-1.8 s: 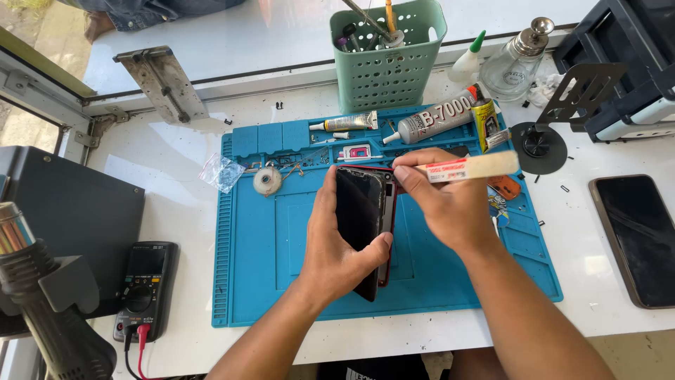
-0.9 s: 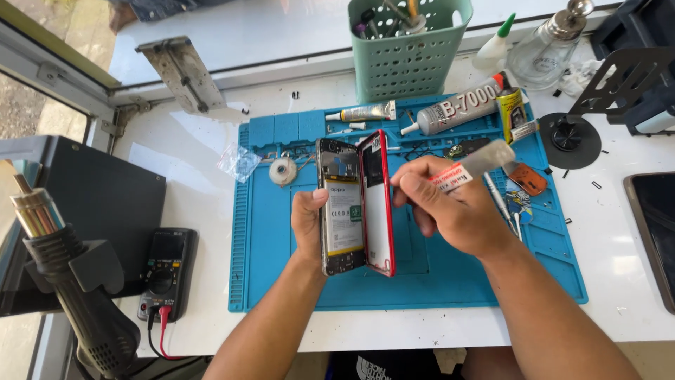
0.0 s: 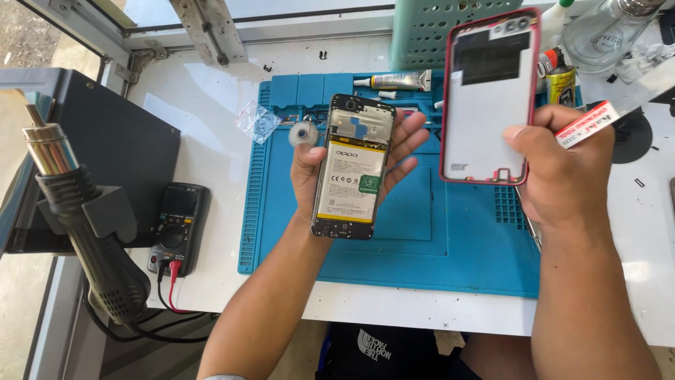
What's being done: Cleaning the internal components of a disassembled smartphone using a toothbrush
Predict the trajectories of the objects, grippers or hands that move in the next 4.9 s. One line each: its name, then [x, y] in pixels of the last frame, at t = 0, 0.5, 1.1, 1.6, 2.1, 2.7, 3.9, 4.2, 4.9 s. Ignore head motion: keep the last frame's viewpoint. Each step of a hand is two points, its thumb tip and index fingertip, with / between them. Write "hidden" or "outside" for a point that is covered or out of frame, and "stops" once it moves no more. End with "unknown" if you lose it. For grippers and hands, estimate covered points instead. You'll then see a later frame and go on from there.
opened smartphone body with exposed battery: [353, 167] [364, 177] [376, 141] [386, 174] [408, 187] [409, 187] [422, 183] [419, 180] [473, 196]
red phone back cover: [488, 98] [519, 81] [300, 156] [240, 171] [246, 175] stops
flat metal opening tool with red-white label: [596, 119] [623, 119] [366, 162] [234, 166] [240, 178] [248, 194] stops
left hand: [321, 149]/[405, 112] [338, 153]/[418, 128] [342, 140]/[417, 131] [360, 148]/[405, 128] [403, 197]/[436, 143] [414, 191]/[442, 151] [403, 199]/[442, 151] [403, 198]/[435, 150] [378, 155]/[371, 119]
right hand: [511, 130]/[524, 149] [534, 123]/[549, 146] [319, 192]/[331, 208] [263, 193]/[273, 199] [269, 205]/[271, 191] [242, 235]/[235, 215] [449, 218]/[444, 207] [448, 212]/[438, 204] [518, 214]/[498, 208]

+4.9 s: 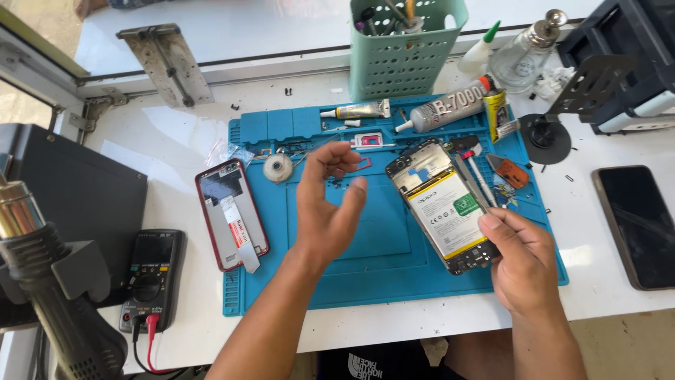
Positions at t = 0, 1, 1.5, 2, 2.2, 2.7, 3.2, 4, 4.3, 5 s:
opened smartphone body with exposed battery: [444, 207] [361, 195] [359, 192] [353, 190] [348, 184] [354, 179] [353, 183] [363, 188] stops
yellow toothbrush: [410, 9] [410, 9] [449, 69] [493, 135] [512, 164] [519, 128] [626, 39] [596, 33] [589, 32] [603, 17]
left hand: [359, 179]/[348, 148] [346, 176]/[386, 160] [328, 162]/[382, 160] [320, 158]/[375, 161] [322, 164]/[368, 162] [320, 157]/[369, 165] [320, 159]/[373, 167] [332, 163]/[383, 173] stops
right hand: [485, 218]/[467, 215] [438, 104]/[439, 70] unknown

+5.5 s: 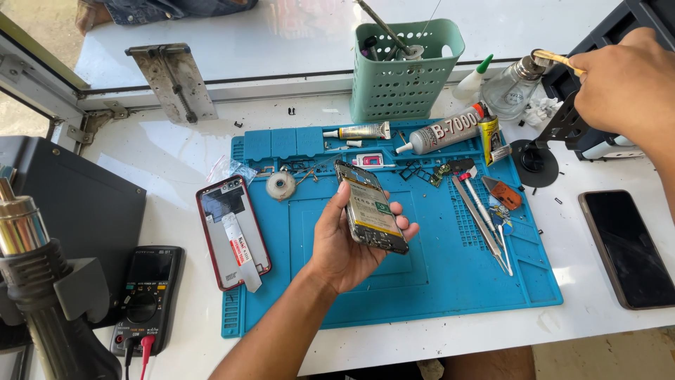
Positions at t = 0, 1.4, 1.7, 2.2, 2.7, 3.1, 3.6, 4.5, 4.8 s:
opened smartphone body with exposed battery: [371, 208] [369, 206] [363, 204] [368, 205] [359, 201] [356, 200] [354, 203] [346, 200] [355, 202]
yellow toothbrush: [572, 65] [573, 54] [547, 125] [416, 273] [412, 273] [385, 280] [397, 280] [405, 266] [377, 282]
left hand: [343, 184]/[391, 192] [340, 183]/[392, 190] [337, 180]/[388, 190] [349, 187]/[400, 192] [344, 202]/[385, 179] [340, 205]/[383, 175] [336, 208]/[378, 173] [325, 203]/[367, 170] [336, 204]/[377, 173]
right hand: [595, 80]/[573, 67] [597, 79]/[586, 68] [559, 166]/[560, 139] [444, 313]/[431, 271] [434, 311]/[419, 274] [408, 319]/[395, 280] [414, 319]/[407, 280] [416, 314]/[413, 270] [392, 328]/[386, 286]

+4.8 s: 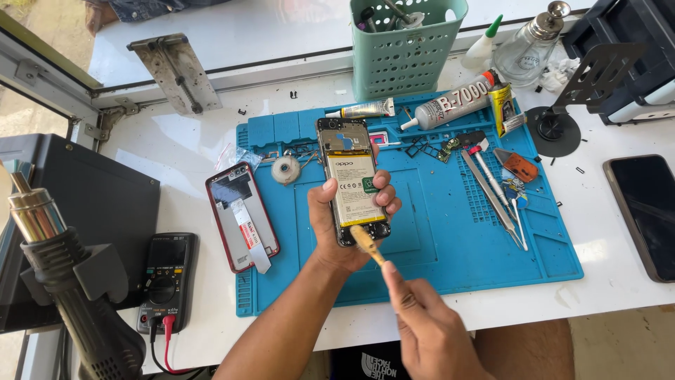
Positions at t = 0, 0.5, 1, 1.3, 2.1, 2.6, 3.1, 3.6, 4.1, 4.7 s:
opened smartphone body with exposed battery: [353, 182] [343, 181] [348, 181] [349, 180] [381, 189] [386, 193] [400, 203] [401, 206] [399, 209] [404, 215]
yellow toothbrush: [381, 261] [408, 244] [382, 260] [383, 256] [414, 231] [408, 260] [414, 245] [413, 237] [424, 227] [455, 184]
left hand: [333, 184]/[375, 151] [325, 183]/[364, 152] [336, 182]/[363, 154] [326, 173]/[363, 155] [367, 177]/[397, 173] [377, 180]/[410, 181] [390, 188]/[428, 202] [393, 190]/[431, 205] stops
right hand: [398, 306]/[389, 264] [420, 292]/[416, 249] [399, 307]/[392, 266] [402, 303]/[396, 261] [438, 277]/[426, 239] [451, 276]/[425, 248] [471, 247]/[429, 228] [463, 259]/[430, 227] [467, 260]/[435, 227] [488, 230]/[461, 192]

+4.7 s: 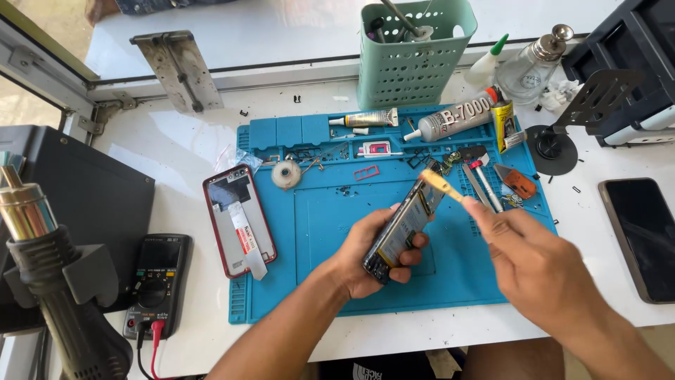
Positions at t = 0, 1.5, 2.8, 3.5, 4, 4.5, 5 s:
opened smartphone body with exposed battery: [405, 226] [407, 225] [396, 211] [379, 209] [375, 205] [373, 208] [366, 202]
yellow toothbrush: [459, 197] [467, 190] [414, 258] [404, 268] [420, 265] [403, 266] [414, 271]
left hand: [397, 204]/[431, 216] [399, 203]/[435, 216] [375, 185]/[426, 205] [359, 179]/[404, 198] [356, 184]/[398, 195] [354, 185]/[397, 194] [346, 182]/[392, 187]
right hand: [490, 245]/[465, 205] [497, 230]/[481, 189] [451, 295]/[428, 256] [428, 293]/[416, 265] [446, 288]/[440, 262] [425, 287]/[422, 259] [438, 289]/[437, 263]

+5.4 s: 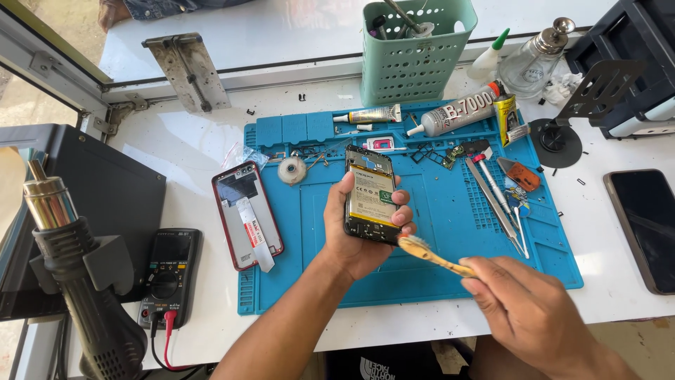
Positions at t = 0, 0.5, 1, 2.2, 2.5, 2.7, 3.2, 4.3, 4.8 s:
opened smartphone body with exposed battery: [372, 195] [374, 196] [374, 196] [367, 194] [357, 191] stops
yellow toothbrush: [447, 265] [406, 258] [423, 261] [400, 255] [444, 241] [432, 244] [389, 240] [408, 244] [406, 237]
left hand: [351, 176]/[397, 179] [353, 176]/[398, 179] [354, 177]/[398, 181] [348, 178]/[388, 178] [332, 171]/[381, 170] [333, 170]/[384, 170] [337, 174]/[385, 175] [333, 172]/[381, 172] [333, 171]/[382, 171]
right hand: [467, 287]/[463, 260] [427, 275]/[425, 250] [441, 280]/[439, 252] [420, 275]/[414, 248] [461, 267]/[455, 243] [455, 269]/[446, 243] [411, 256]/[407, 239] [433, 261]/[427, 246] [427, 253]/[423, 239]

